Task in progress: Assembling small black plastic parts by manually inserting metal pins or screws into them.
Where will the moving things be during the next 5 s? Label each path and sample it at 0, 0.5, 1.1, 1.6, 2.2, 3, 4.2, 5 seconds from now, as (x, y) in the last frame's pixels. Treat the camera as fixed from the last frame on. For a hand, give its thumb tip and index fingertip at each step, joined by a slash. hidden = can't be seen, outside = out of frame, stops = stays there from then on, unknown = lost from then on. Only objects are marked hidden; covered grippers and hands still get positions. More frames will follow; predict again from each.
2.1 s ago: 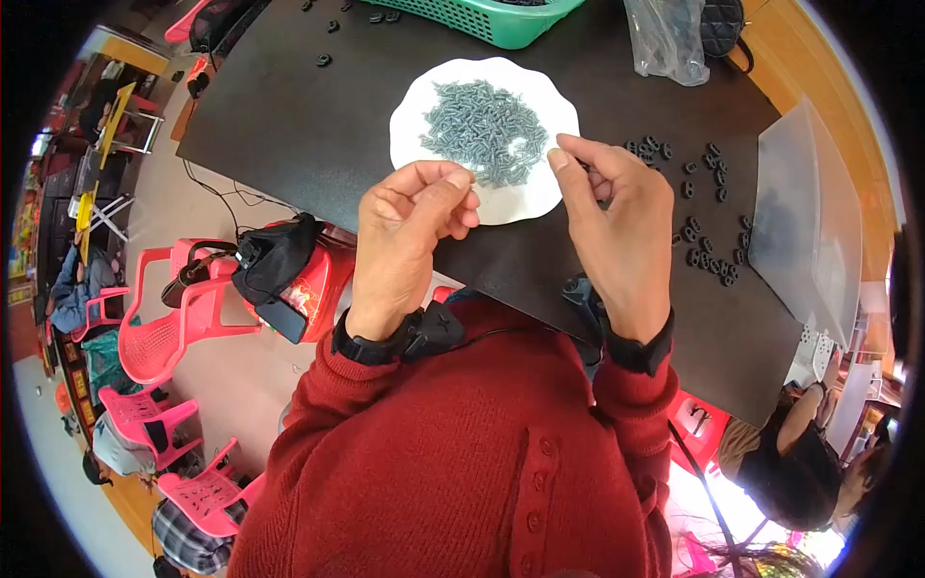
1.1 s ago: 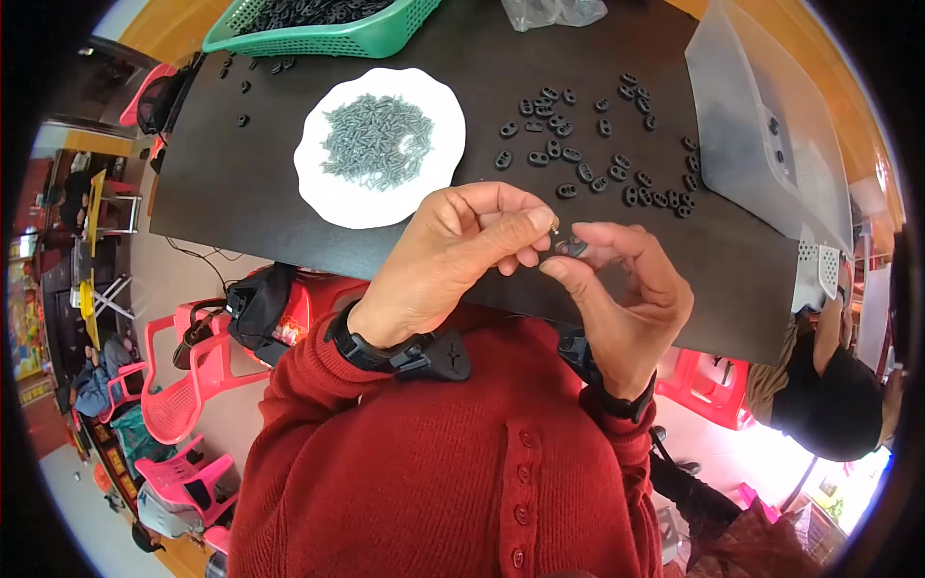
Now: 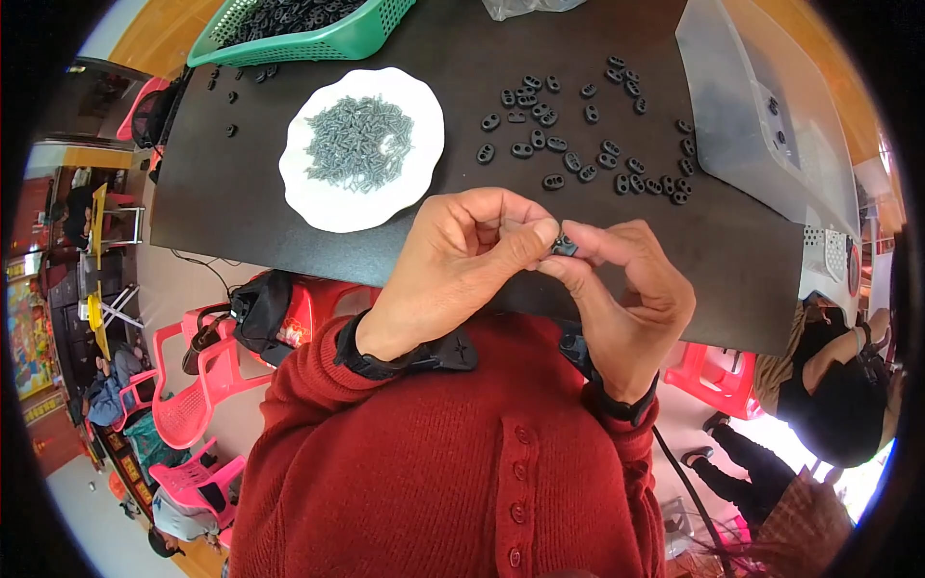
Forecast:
small black plastic cord-lock plunger: (564, 247) (578, 260) (579, 276) (688, 309) (752, 325) (729, 311) (706, 320) (623, 300)
small metal spring: (559, 236) (573, 252) (635, 278) (679, 299) (747, 318) (723, 301) (699, 310) (610, 298)
black oval two-hole cord-lock shell: (552, 182) (552, 182) (552, 182) (552, 182) (583, 205) (629, 243) (627, 260) hidden
left hand: (548, 238)/(555, 247) (549, 253)/(559, 259) (556, 287)/(562, 285) (584, 277)/(579, 260) (648, 233)/(641, 217) (686, 270)/(682, 275) (665, 291)/(672, 274) (527, 278)/(539, 251)
right hand: (550, 280)/(567, 246) (566, 294)/(584, 258) (566, 304)/(578, 273) (657, 340)/(690, 306) (734, 348)/(756, 325) (706, 340)/(733, 309) (682, 352)/(710, 318) (602, 330)/(607, 307)

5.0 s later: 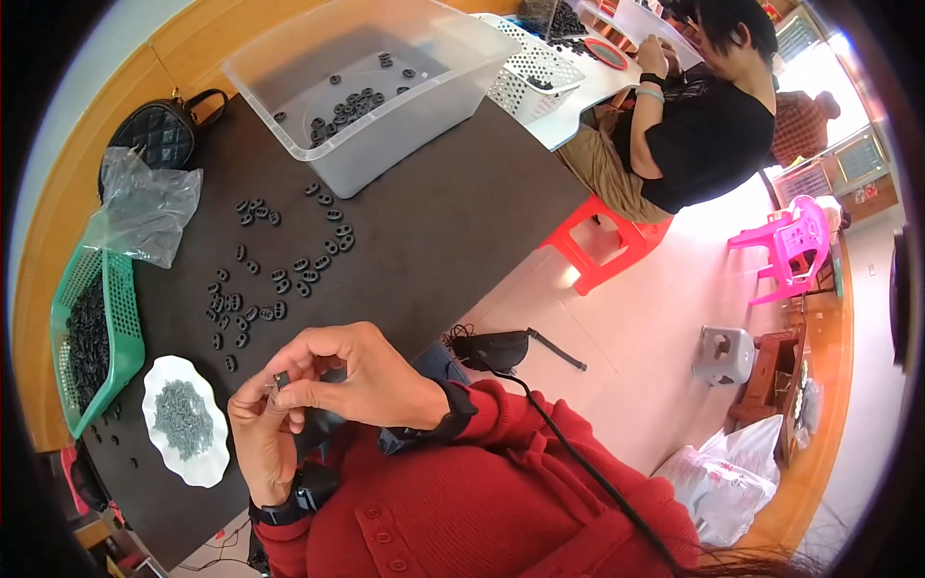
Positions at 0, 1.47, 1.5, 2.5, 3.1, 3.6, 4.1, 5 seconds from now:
small black plastic cord-lock plunger: (282, 380) (257, 424) (258, 424) (252, 458) (245, 477) (244, 482) (247, 488) (239, 483)
small metal spring: (272, 389) (250, 424) (250, 424) hidden hidden hidden hidden hidden
black oval two-hole cord-lock shell: hidden (292, 379) (291, 381) (293, 415) (289, 432) (289, 441) stops
left hand: (281, 406)/(275, 385) (235, 432)/(252, 414) (236, 434)/(251, 415) (247, 468)/(244, 449) (242, 483)/(239, 467) (243, 494)/(240, 480) (247, 500)/(244, 487) (244, 498)/(237, 487)
right hand: (288, 406)/(277, 394) (274, 446)/(252, 426) (275, 446)/(252, 425) (268, 491)/(240, 450) (259, 493)/(229, 470) (261, 496)/(230, 481) (262, 504)/(237, 489) (255, 493)/(231, 483)

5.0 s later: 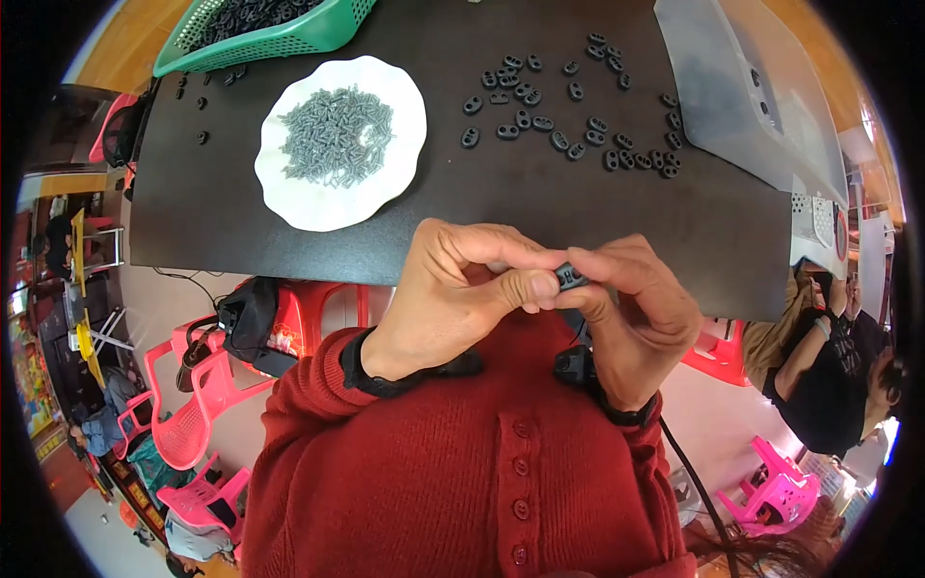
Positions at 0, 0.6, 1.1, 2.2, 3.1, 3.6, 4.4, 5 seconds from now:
small black plastic cord-lock plunger: (571, 280) (625, 235) (634, 239) (845, 169) hidden hidden hidden hidden
black oval two-hole cord-lock shell: (567, 273) (625, 231) (636, 237) (846, 168) hidden hidden hidden hidden
small black plastic cord-lock plunger: (500, 100) (500, 100) (500, 100) (500, 100) (500, 100) (500, 100) (335, 130) (332, 154)
left hand: (544, 303)/(558, 280) (603, 239)/(603, 220) (572, 225)/(572, 216) (551, 197)/(557, 197) (480, 171)/(490, 184) (363, 181)/(383, 180) (313, 168)/(338, 166) (318, 172)/(344, 180)
right hand: (559, 308)/(570, 270) (716, 262)/(699, 261) (668, 295)/(686, 246) (833, 184)/(842, 178) (648, 125)/(653, 116) (469, 74)/(469, 71) (350, 145)/(358, 134) (324, 197)/(323, 146)

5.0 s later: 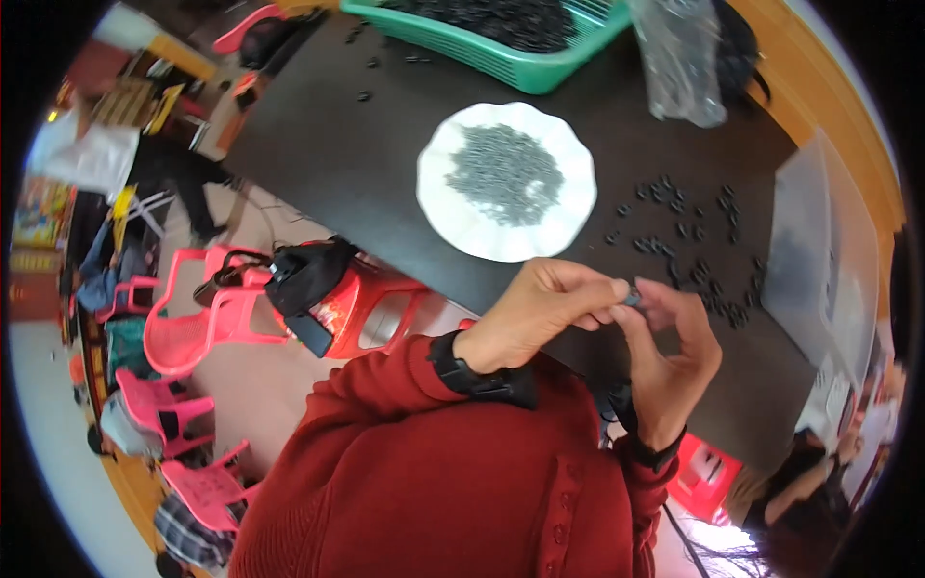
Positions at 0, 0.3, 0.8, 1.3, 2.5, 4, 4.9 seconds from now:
small black plastic cord-lock plunger: (632, 298) (631, 314) (630, 343) (633, 346) (657, 348) (666, 335) (661, 345)
left hand: (611, 300)/(618, 312) (613, 354)/(605, 364) (629, 378)/(627, 375) (507, 249)/(502, 243) (503, 267)/(505, 267) (706, 367)/(708, 357) (704, 375)/(701, 366)
right hand: (616, 327)/(638, 295) (612, 364)/(621, 338) (632, 395)/(648, 373) (649, 381)/(663, 364) (623, 398)/(632, 382) (707, 391)/(736, 382) (703, 392)/(728, 381)

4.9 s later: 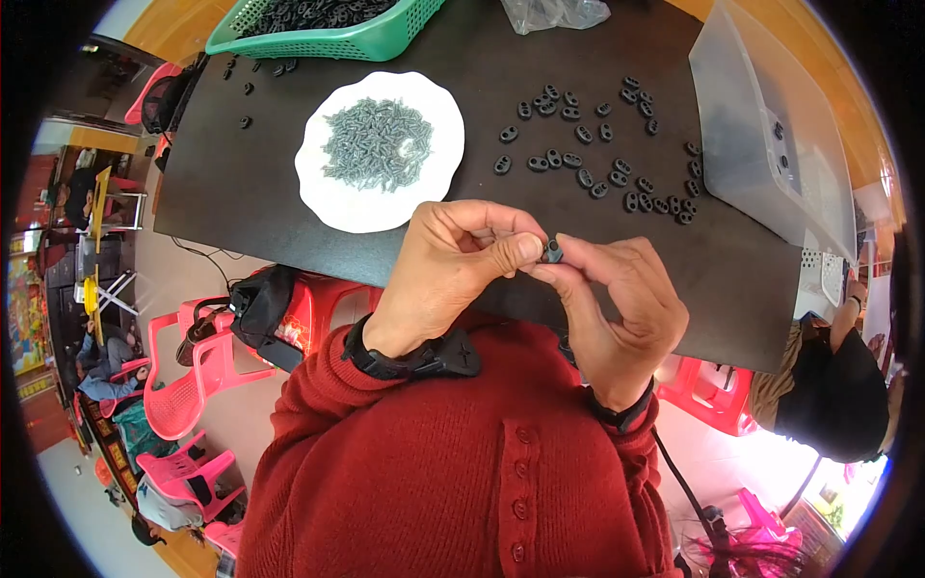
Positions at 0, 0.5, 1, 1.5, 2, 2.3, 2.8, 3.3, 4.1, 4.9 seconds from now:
small black plastic cord-lock plunger: (551, 253) (561, 255) (653, 250) (666, 265) (645, 267) (598, 252) (562, 243) (566, 245) (568, 257) (581, 271)
left hand: (530, 258)/(533, 251) (508, 250)/(535, 247) (470, 233)/(472, 228) (375, 205)/(374, 198) (364, 195)/(360, 197) (404, 181)/(417, 186) (532, 230)/(546, 244) (537, 236)/(550, 245) (547, 262)/(557, 258) (557, 271)/(565, 275)
right hand: (545, 282)/(563, 255) (555, 286)/(573, 260) (644, 279)/(659, 261) (658, 290)/(671, 267) (638, 294)/(652, 271) (590, 282)/(607, 252) (548, 279)/(568, 249) (549, 283)/(570, 252) (553, 286)/(569, 262) (566, 300)/(584, 267)

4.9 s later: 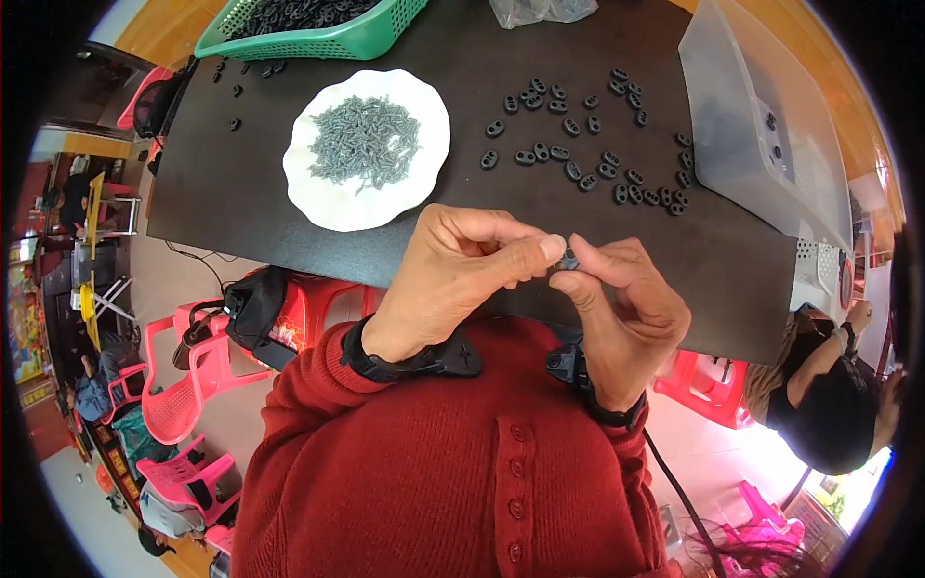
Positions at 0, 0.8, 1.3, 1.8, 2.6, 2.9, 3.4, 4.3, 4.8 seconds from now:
small black plastic cord-lock plunger: (567, 262) (684, 304) (698, 311) (689, 312) (679, 311) (664, 322) (643, 326) (645, 345) (628, 342)
small metal spring: hidden (677, 293) (691, 300) (682, 302) (670, 303) (653, 315) (632, 320) (635, 338) hidden
black oval two-hole cord-lock shell: (488, 159) (488, 159) (500, 157) (532, 189) (597, 266) (593, 280) (587, 287) (590, 306) (593, 318)
left hand: (542, 262)/(550, 266) (519, 207)/(521, 184) (512, 187)/(509, 173) (531, 187)/(518, 173) (615, 323)/(639, 250) (602, 340)/(631, 269) (590, 341)/(626, 282) (596, 364)/(624, 293) (592, 364)/(620, 308)
right hand: (552, 292)/(569, 257) (659, 329)/(687, 305) (676, 337)/(704, 313) (664, 339)/(693, 315) (659, 342)/(682, 306) (642, 356)/(667, 318) (627, 355)/(647, 321) (624, 377)/(648, 342) (610, 369)/(630, 319)

